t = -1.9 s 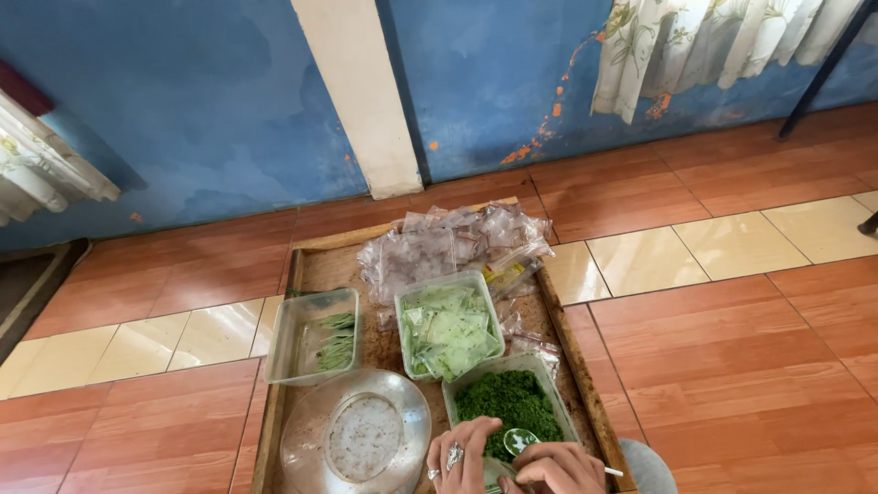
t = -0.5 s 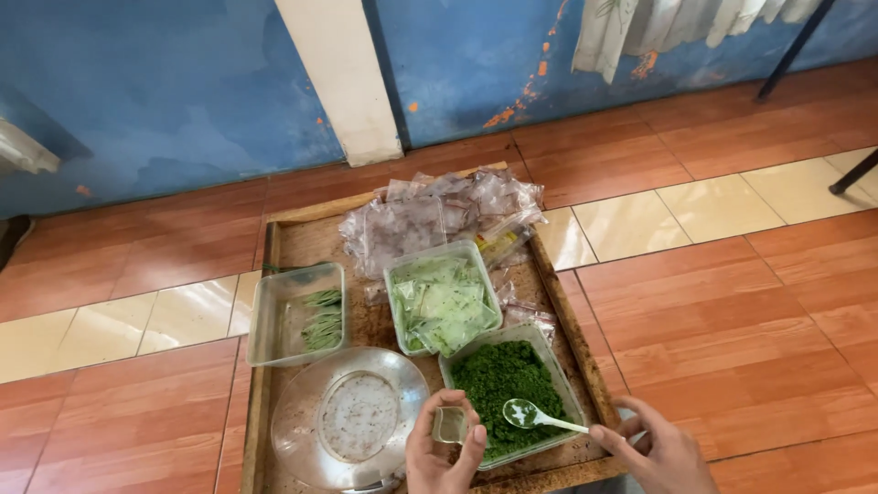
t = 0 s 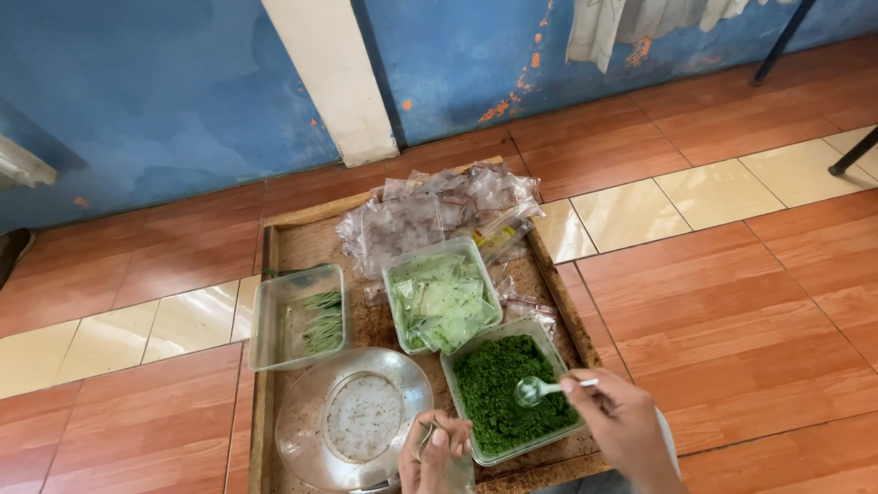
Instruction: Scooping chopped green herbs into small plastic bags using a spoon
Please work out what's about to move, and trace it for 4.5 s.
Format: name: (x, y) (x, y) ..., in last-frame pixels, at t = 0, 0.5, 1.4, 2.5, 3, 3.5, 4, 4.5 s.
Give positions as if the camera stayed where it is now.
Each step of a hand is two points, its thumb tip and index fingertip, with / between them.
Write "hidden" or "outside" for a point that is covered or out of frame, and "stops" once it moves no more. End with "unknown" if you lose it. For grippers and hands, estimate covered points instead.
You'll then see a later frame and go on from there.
white plastic spoon: (551, 388) (504, 372) (546, 395) (519, 408) (521, 391) (505, 378) (512, 391) (504, 390)
small clear plastic bag: (447, 457) (440, 454) (455, 470) (447, 490) outside outside outside outside
left hand: (445, 435)/(455, 429) (473, 436)/(458, 426) (486, 458)/(474, 436) (480, 475)/(468, 449) outside/(439, 472) outside/(438, 473) outside/(458, 471) (483, 493)/(469, 465)
right hand: (564, 390)/(558, 381) (512, 384)/(503, 376) (558, 407)/(547, 400) (529, 412)/(527, 404) (527, 404)/(528, 391) (517, 385)/(515, 375) (522, 399)/(519, 389) (516, 398)/(510, 393)

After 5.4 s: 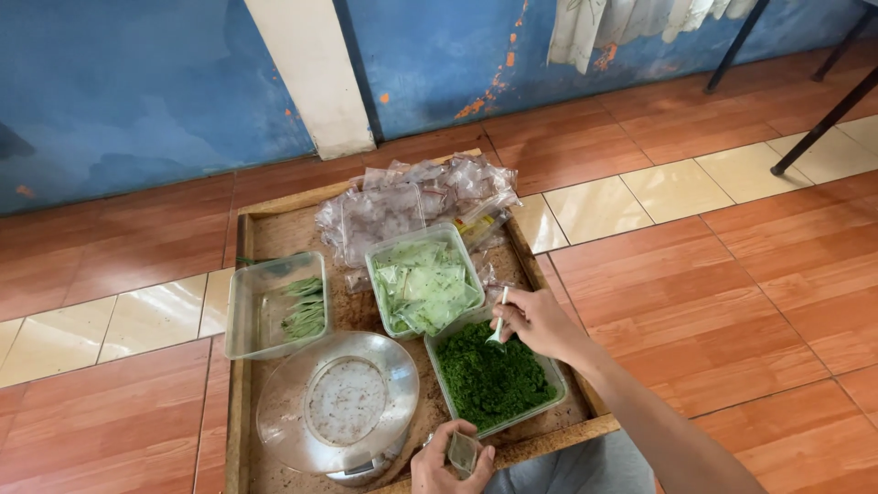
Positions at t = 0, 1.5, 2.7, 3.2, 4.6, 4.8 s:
white plastic spoon: (501, 320) (515, 312) (498, 370) (506, 371) (501, 375) (507, 364)
small clear plastic bag: (462, 451) (462, 456) (460, 468) (453, 470) (456, 461) (455, 461)
left hand: (492, 447)/(475, 427) (495, 451)/(479, 431) (490, 457)/(479, 439) (496, 460)/(479, 442) (497, 453)/(476, 431) (488, 453)/(471, 445)
right hand: (495, 315)/(495, 321) (515, 305)/(510, 309) (513, 380)/(494, 373) (515, 380)/(499, 372) (509, 386)/(496, 375) (515, 372)/(505, 364)

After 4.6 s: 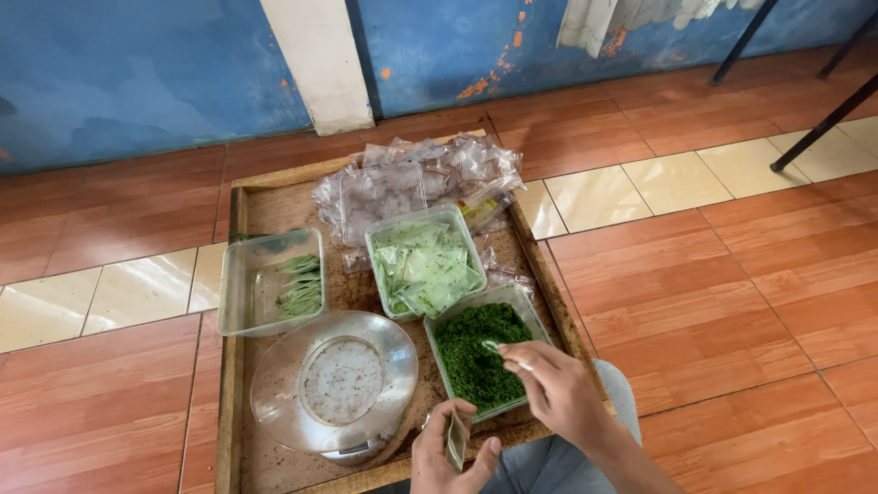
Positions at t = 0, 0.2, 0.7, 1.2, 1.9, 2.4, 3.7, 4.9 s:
white plastic spoon: (506, 355) (512, 345) (525, 339) (525, 342) (542, 331) (559, 323) (523, 336) (554, 321)
small clear plastic bag: (457, 439) (455, 439) (464, 437) (461, 439) (469, 425) (500, 375) (462, 377) (475, 372)
left hand: (498, 432)/(476, 410) (489, 432)/(471, 423) (508, 437)/(484, 420) (503, 431)/(480, 420) (507, 421)/(491, 411) (540, 372)/(516, 377) (495, 364)/(488, 370) (504, 366)/(497, 368)
right hand: (514, 366)/(501, 355) (519, 353)/(510, 345) (527, 336)/(520, 336) (530, 326)/(522, 335) (572, 314)/(558, 319) (591, 303)/(571, 311) (533, 318)/(528, 324) (587, 304)/(577, 306)

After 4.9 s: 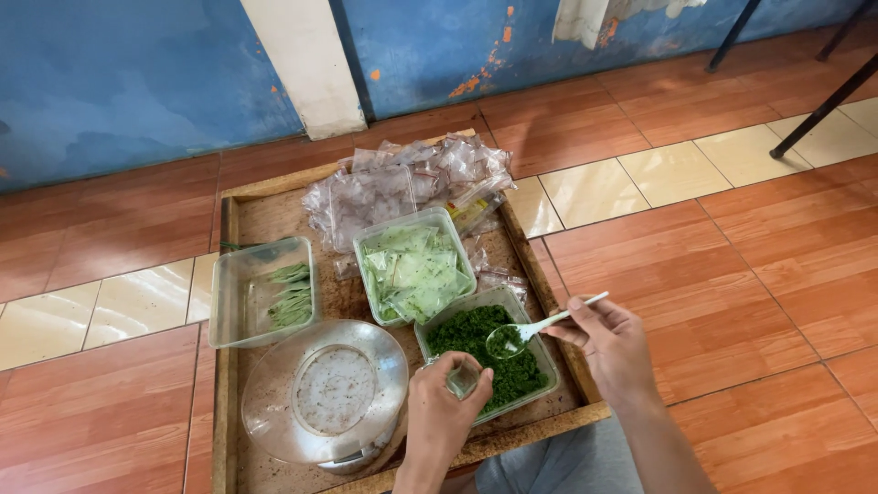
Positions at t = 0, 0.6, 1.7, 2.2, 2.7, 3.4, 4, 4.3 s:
white plastic spoon: (540, 325) (509, 376) (522, 366) (504, 382) (507, 384) (525, 386) (524, 380) (529, 376)
small clear plastic bag: (462, 380) (485, 381) (488, 381) (486, 386) (496, 397) (503, 407) (502, 396) (502, 392)
left hand: (491, 373)/(484, 376) (520, 384)/(508, 357) (520, 382)/(505, 353) (519, 385)/(505, 356) (531, 395)/(522, 348) (495, 416)/(529, 345) (492, 409)/(520, 330) (496, 404)/(508, 321)
right hand: (574, 308)/(563, 310) (520, 379)/(505, 381) (525, 368)/(516, 367) (503, 385)/(503, 389) (503, 385)/(504, 388) (530, 378)/(530, 386) (542, 372)/(530, 380) (544, 370)/(532, 374)

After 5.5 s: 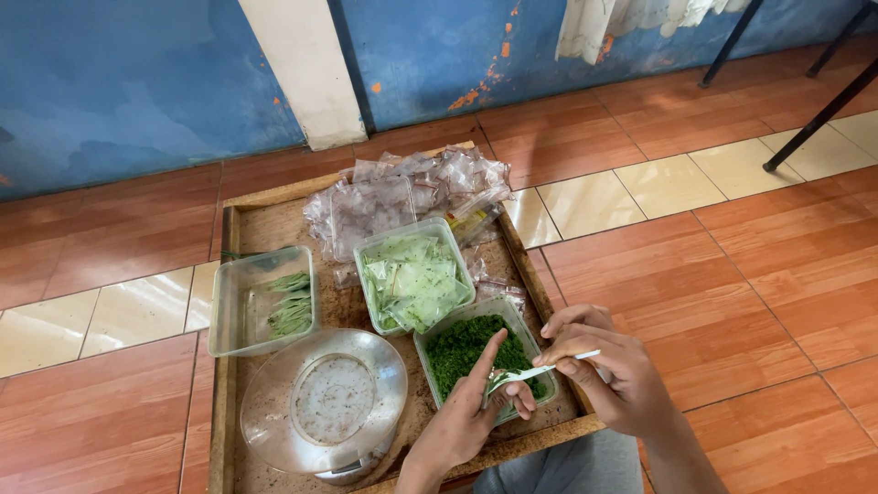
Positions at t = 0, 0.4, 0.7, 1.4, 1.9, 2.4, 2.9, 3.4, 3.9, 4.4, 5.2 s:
white plastic spoon: (536, 370) (546, 355) (533, 369) (529, 379) (532, 372) (535, 362) (538, 359) (538, 377) (533, 366) (527, 372) (548, 350)
small clear plastic bag: (497, 392) (492, 385) (493, 384) (501, 388) (494, 384) (489, 381) (491, 380) (497, 392) (499, 389) (494, 377) (483, 380)
left hand: (509, 398)/(506, 328) (522, 392)/(509, 345) (531, 392)/(516, 378) (514, 385)/(528, 360) (503, 368)/(520, 351) (518, 376)/(515, 369) (510, 392)/(495, 329) (511, 410)/(512, 339) (505, 401)/(509, 337) (497, 378)/(494, 331) (495, 374)/(484, 337)
right hand: (561, 358)/(542, 363) (578, 350)/(553, 347) (549, 371)/(531, 370) (545, 375)/(533, 379) (556, 369)/(536, 370) (558, 357)/(539, 356) (560, 354)/(548, 354) (559, 370)/(539, 370) (547, 350)/(532, 358) (541, 368)/(530, 370) (576, 345)/(552, 342)

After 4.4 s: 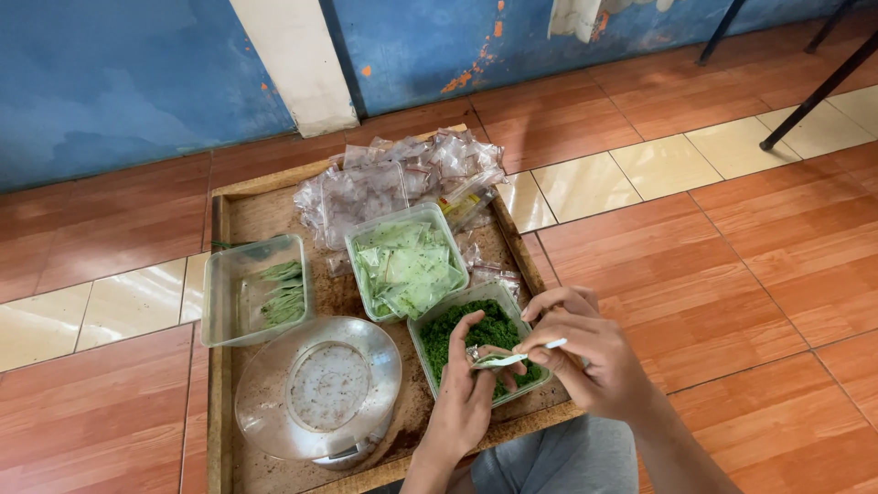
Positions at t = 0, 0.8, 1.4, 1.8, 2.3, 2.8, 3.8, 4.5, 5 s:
white plastic spoon: (519, 357) (540, 334) (515, 328) (516, 334) (519, 315) (504, 322) (530, 320) (498, 337) (485, 382)
small clear plastic bag: (487, 362) (477, 365) (454, 361) (463, 374) (456, 351) (453, 368) (459, 368) (480, 362) (477, 377)
left hand: (491, 363)/(487, 317) (488, 359)/(478, 322) (471, 351)/(474, 334) (427, 340)/(474, 331) (474, 356)/(470, 322) (499, 374)/(480, 358) (484, 364)/(476, 355) (510, 360)/(490, 343) (515, 378)/(500, 355)
right hand: (533, 352)/(522, 354) (567, 329)/(544, 327) (523, 318)/(520, 320) (520, 320)/(520, 327) (530, 309)/(528, 309) (516, 306)/(514, 313) (556, 288)/(547, 293) (503, 330)/(507, 340) (495, 382)/(489, 389)

